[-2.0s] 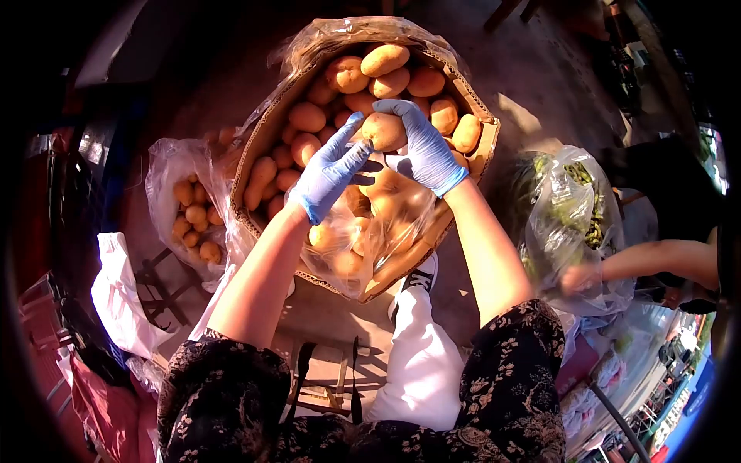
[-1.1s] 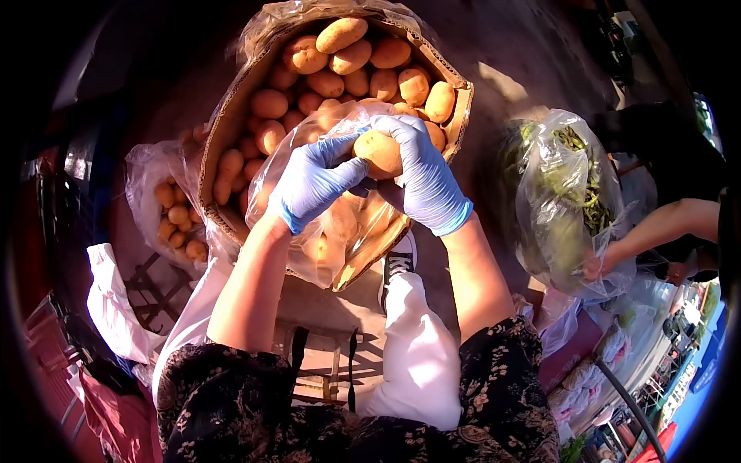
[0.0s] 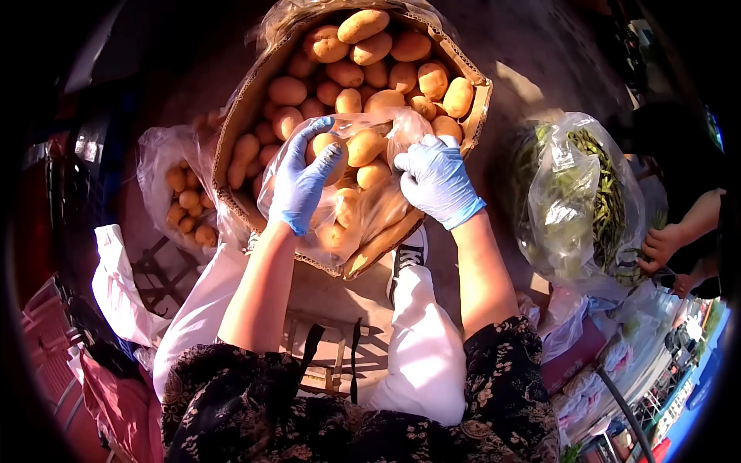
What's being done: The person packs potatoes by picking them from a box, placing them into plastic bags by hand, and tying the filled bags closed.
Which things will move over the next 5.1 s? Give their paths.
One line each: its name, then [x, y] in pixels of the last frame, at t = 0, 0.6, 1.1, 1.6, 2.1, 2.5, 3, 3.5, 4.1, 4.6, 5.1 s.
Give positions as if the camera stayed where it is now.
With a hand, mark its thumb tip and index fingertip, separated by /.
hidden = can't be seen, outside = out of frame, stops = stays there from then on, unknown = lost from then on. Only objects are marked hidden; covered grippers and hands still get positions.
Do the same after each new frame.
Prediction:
clear plastic bag of potatoes: [353, 185] [345, 170] [354, 195] [354, 195] [355, 181] [339, 167] [342, 172] [358, 174] stops
long potato: [362, 24] [367, 23] [391, 111] [392, 125] [340, 148] [362, 145] hidden hidden hidden hidden hidden
large lumpy potato: [326, 44] [326, 44] [326, 44] [326, 44] [326, 44] [326, 44] [340, 44] [372, 130] [432, 135] [441, 142] [438, 149]
left hand: [338, 149]/[329, 126] [372, 39]/[351, 8] [360, 92]/[386, 106] [364, 119]/[376, 94] [344, 139]/[336, 119] [399, 170]/[405, 156] [331, 57]/[345, 19] [348, 103]/[386, 113] [419, 107]/[426, 118] [427, 110]/[429, 118] [461, 144]/[438, 118]
right hand: [407, 172]/[403, 174] [382, 102]/[375, 91] [402, 118]/[417, 70] [427, 121]/[391, 111] [376, 181]/[385, 158] [414, 149]/[409, 116] [389, 150]/[390, 136] [369, 153]/[384, 102] [438, 161]/[459, 139] [459, 158]/[461, 130] [474, 147]/[469, 138]

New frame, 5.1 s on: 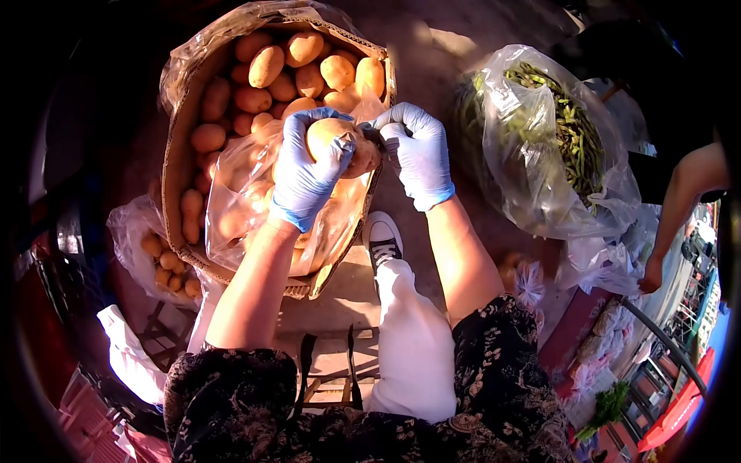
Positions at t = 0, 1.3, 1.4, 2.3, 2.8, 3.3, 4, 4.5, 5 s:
clear plastic bag of potatoes: [264, 203] [264, 203] [264, 203] [264, 203] [264, 203] [264, 203] [285, 201] [288, 193] [283, 214]
large lumpy potato: [339, 146] [329, 135] [329, 137] [360, 120] [365, 135] [413, 138] [281, 152] [281, 152] hidden
smooth oval potato: [266, 66] [266, 66] [266, 66] [266, 66] [266, 66] [266, 66] [266, 66] [258, 89] [280, 148]
left hand: [351, 134]/[327, 115] [314, 105]/[332, 112] [313, 108]/[325, 119] [313, 118]/[333, 100] [322, 136]/[341, 117] [375, 162]/[388, 138] [247, 120]/[240, 93] [227, 91]/[257, 74] [244, 146]/[274, 122]
right hand: [383, 127]/[371, 120] [350, 147]/[363, 129] [349, 153]/[354, 136] [407, 109]/[377, 97] [413, 112]/[381, 107] [447, 113]/[410, 110] [310, 139]/[311, 120] [318, 126]/[318, 112] [276, 170]/[294, 128]

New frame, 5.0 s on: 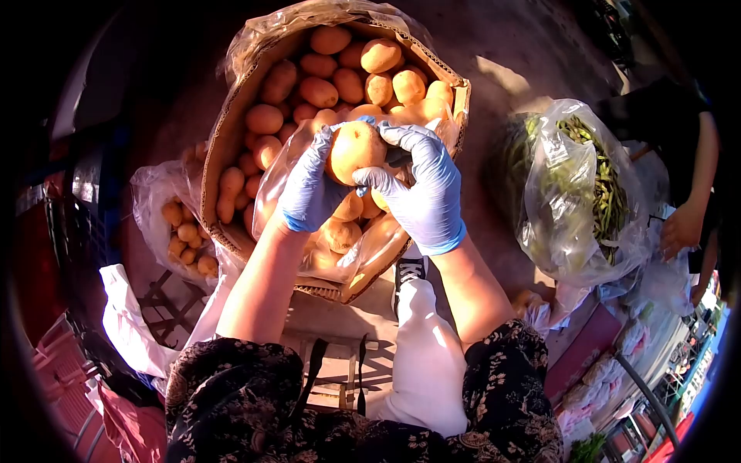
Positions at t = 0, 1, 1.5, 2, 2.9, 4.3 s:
smooth oval potato: [355, 153] [372, 167] [363, 173] [372, 157] [382, 143] [366, 178]
left hand: [331, 143]/[361, 126] [343, 141]/[372, 138] [315, 163]/[337, 152] [276, 156]/[273, 140] [302, 162]/[312, 129] [338, 196]/[353, 164]
right hand: [356, 175]/[384, 139] [381, 189]/[406, 168] [352, 207]/[364, 151] [356, 234]/[359, 207] [423, 123]/[385, 140] [386, 144]/[364, 173]

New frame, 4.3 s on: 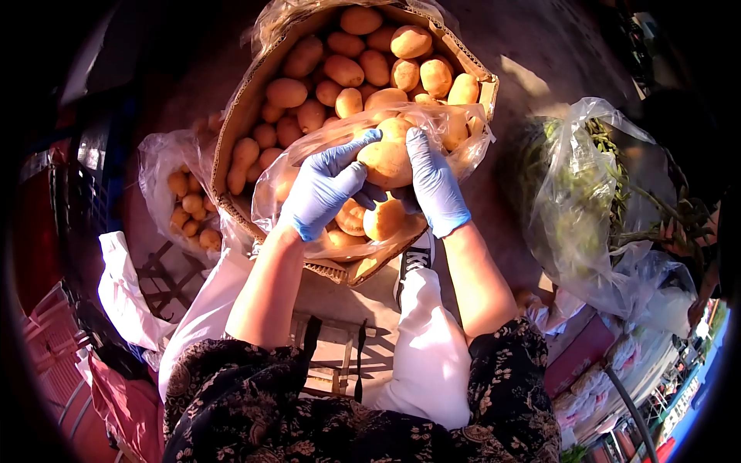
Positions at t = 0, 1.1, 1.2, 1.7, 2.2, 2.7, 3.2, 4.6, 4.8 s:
clear plastic bag of potatoes: [365, 191] [365, 191] [365, 191] [365, 191] [365, 191] [365, 191] [365, 191] [352, 170] [369, 170]
oval brown potato: [286, 93] [310, 120] [339, 142] [423, 143] [477, 160] [473, 161] [468, 157] [340, 124] hidden
left hand: [362, 173]/[379, 143] [265, 142]/[290, 95] [293, 144]/[326, 105] [439, 157]/[425, 106] [471, 151]/[471, 126] [468, 151]/[468, 128] [465, 149]/[462, 122] [353, 135]/[346, 114] [350, 148]/[360, 138]
right hand: [415, 127]/[387, 154] [384, 146]/[391, 127] [373, 163]/[390, 125] [447, 174]/[449, 155] [477, 191]/[512, 172] [476, 188]/[507, 175] [466, 186]/[497, 171] [387, 155]/[401, 140] [427, 109]/[440, 96]

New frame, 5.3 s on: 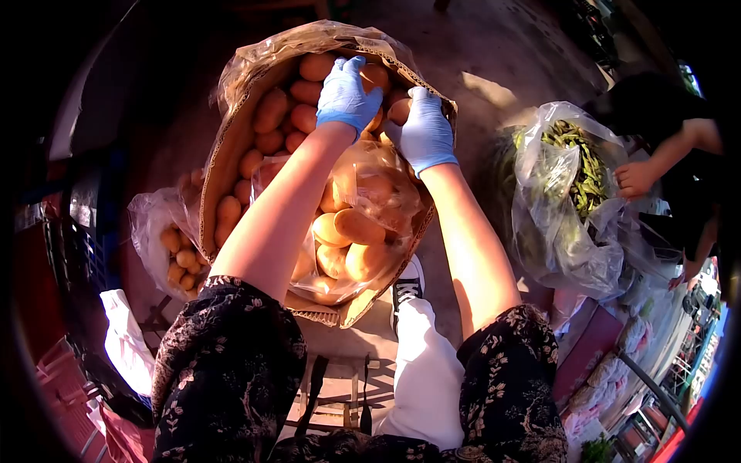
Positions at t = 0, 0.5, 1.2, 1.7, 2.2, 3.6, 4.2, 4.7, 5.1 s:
clear plastic bag of potatoes: [353, 220] [353, 220] [353, 220] [337, 244] [342, 242] [347, 241] [326, 205] [311, 199] [321, 197]
large lumpy potato: hidden hidden hidden hidden hidden hidden [371, 188] [371, 188] [296, 198]
plump potato: [373, 79] [343, 132] [345, 218] [280, 257] hidden hidden hidden hidden hidden
oval potato with dark marks: [401, 111] [427, 139] [366, 179] [282, 215] [328, 200] [339, 209] [339, 209] [308, 196] [287, 187]
left hand: [378, 86]/[359, 58] [325, 120]/[358, 109] [331, 175]/[351, 166] [250, 213]/[278, 205] [333, 217]/[308, 180] [213, 264]/[202, 249] [187, 225]/[187, 195] [380, 182]/[377, 145] [387, 183]/[374, 143]
right hand: [390, 120]/[409, 96] [456, 133]/[421, 120] [388, 176]/[380, 154] [395, 179]/[395, 173] [385, 239]/[366, 221] [478, 142]/[428, 127] [461, 163]/[428, 153] [457, 154]/[428, 166] [439, 150]/[411, 145]

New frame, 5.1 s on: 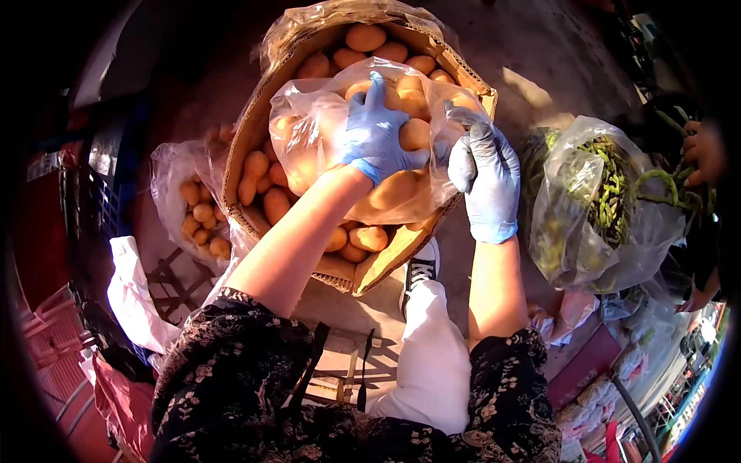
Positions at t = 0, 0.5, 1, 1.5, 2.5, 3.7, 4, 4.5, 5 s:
clear plastic bag of potatoes: [365, 145] [386, 146] [329, 149] [294, 162] [309, 154] [368, 154] [358, 162] [386, 146] [381, 156]
large lumpy potato: [336, 148] [251, 154] [287, 198] [316, 215] stops
oval potato with dark marks: [325, 141] [304, 132] [260, 184] [276, 186] [276, 186] hidden hidden hidden hidden
handful of small yellowish potatoes: hidden hidden hidden hidden [214, 234] [384, 141] [384, 141] hidden hidden
left hand: [421, 156]/[413, 115] [204, 166]/[257, 120] [290, 209]/[269, 191] [183, 202]/[186, 194] [234, 232]/[221, 226] [261, 144]/[280, 91] [219, 145]/[235, 137] [393, 219]/[392, 211] [309, 137]/[323, 142]
right hand: [480, 125]/[452, 117] [493, 127]/[466, 115] [326, 192]/[336, 186] [300, 154]/[304, 150] [324, 139]/[325, 133] [476, 165]/[490, 134] [532, 152]/[499, 149] [351, 250]/[337, 222] [478, 144]/[482, 164]

